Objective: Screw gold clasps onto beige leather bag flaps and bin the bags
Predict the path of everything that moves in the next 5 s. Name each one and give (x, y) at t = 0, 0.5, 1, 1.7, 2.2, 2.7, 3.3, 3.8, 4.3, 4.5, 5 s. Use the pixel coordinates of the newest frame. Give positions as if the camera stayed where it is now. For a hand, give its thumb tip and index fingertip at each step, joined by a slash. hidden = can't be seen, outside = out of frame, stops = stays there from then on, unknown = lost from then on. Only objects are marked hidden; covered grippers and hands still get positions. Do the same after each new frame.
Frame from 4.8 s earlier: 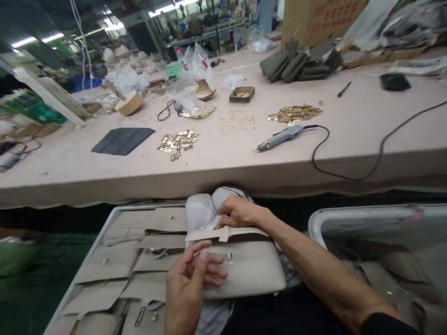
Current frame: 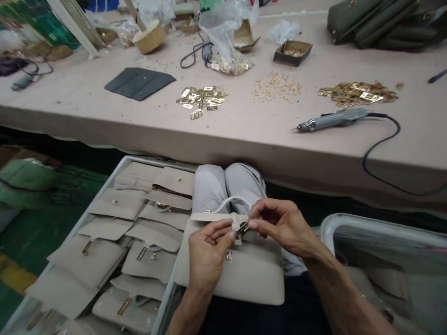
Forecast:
gold clasp plate: (243, 227) (234, 238) (234, 240) (233, 225) (232, 219) (235, 214) (233, 212) (241, 212) stops
left hand: (238, 231)/(232, 221) (237, 233)/(234, 220) (238, 238)/(233, 223) (235, 226)/(232, 221) (236, 219)/(237, 215) (237, 212)/(241, 219) (237, 211)/(243, 223) (240, 217)/(243, 209) (239, 214)/(241, 214) (242, 214)/(239, 218) (245, 214)/(238, 219)
right hand: (249, 224)/(248, 220) (234, 229)/(231, 231) (234, 228)/(232, 231) (240, 240)/(228, 235) (239, 215)/(236, 222) (239, 215)/(236, 218) (236, 210)/(240, 220) (243, 202)/(244, 212) stops

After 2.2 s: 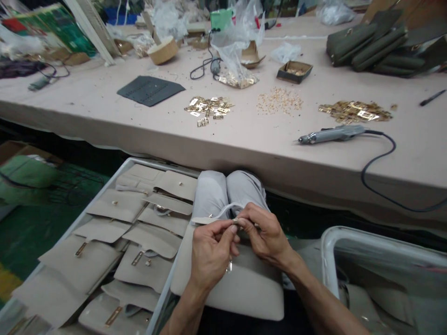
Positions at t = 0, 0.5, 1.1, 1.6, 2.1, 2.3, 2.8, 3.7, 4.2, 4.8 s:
gold clasp plate: (235, 224) (238, 220) (236, 218) (244, 218) (242, 219) (242, 218) (244, 218) (243, 217) (242, 217) (242, 222)
left hand: (239, 225)/(240, 221) (240, 217)/(243, 225) (240, 217)/(245, 229) (243, 222)/(246, 215) (242, 220)/(243, 220) (245, 220)/(241, 223) (248, 220)/(241, 224) (248, 217)/(240, 215) (248, 217)/(239, 213) (248, 224)/(243, 219)
right hand: (242, 220)/(239, 228) (242, 221)/(239, 224) (239, 216)/(242, 226) (246, 207)/(247, 218) (246, 210)/(244, 219) (246, 209)/(245, 220) (246, 208)/(246, 218) (242, 222)/(241, 215) (242, 211)/(243, 217) (240, 211)/(243, 222)

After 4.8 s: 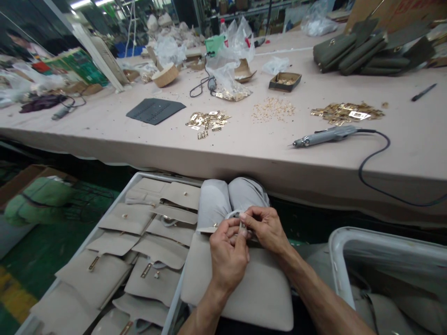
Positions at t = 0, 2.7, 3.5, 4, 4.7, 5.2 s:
beige leather handbag: (237, 279) hidden (228, 259) stops
gold clasp frame: hidden (223, 129) (231, 207) stops
right hand: (239, 216)/(244, 226) (218, 133)/(222, 126) (231, 198)/(231, 199) (230, 201)/(229, 202) stops

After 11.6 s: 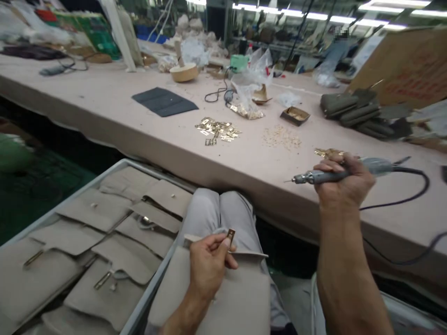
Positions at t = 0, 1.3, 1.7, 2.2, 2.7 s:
beige leather handbag: (213, 296) (209, 313) (209, 314) stops
gold clasp frame: (230, 236) (228, 244) (229, 246) (230, 249) (228, 240)
gray corded electric screwdriver: (342, 173) (279, 231) (269, 227) (265, 228) (338, 210)
left hand: (232, 239)/(232, 240) (230, 246)/(231, 247) (232, 247)/(233, 249) (233, 249)/(235, 253) (235, 247)/(232, 238)
right hand: (339, 156)/(347, 163) (245, 224)/(256, 225) (235, 229)/(246, 229) (232, 234)/(242, 236) (334, 198)/(329, 198)

